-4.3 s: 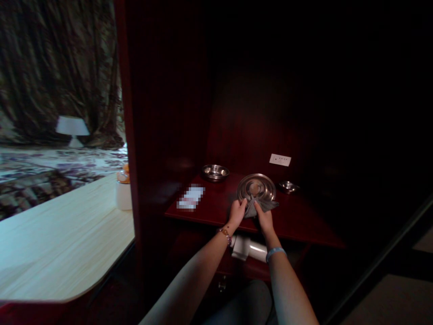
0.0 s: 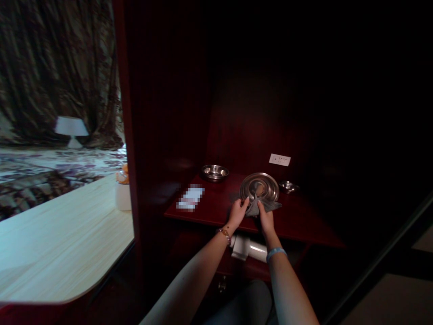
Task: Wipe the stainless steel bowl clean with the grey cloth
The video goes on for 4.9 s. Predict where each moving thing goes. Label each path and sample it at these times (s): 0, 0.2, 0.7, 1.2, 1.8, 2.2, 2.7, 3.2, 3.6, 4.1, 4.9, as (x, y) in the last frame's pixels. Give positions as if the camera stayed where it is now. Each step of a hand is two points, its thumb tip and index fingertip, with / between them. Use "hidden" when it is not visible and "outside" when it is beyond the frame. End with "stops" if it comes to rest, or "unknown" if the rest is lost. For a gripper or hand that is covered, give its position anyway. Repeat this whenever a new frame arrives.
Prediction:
left hand: (249, 198)/(249, 204) (253, 202)/(252, 206) (252, 201)/(252, 210) (248, 199)/(248, 209) (253, 202)/(253, 209) (251, 202)/(251, 209) (247, 198)/(246, 210) (252, 201)/(250, 206) (250, 201)/(249, 211) (247, 198)/(244, 211) (252, 202)/(250, 209)

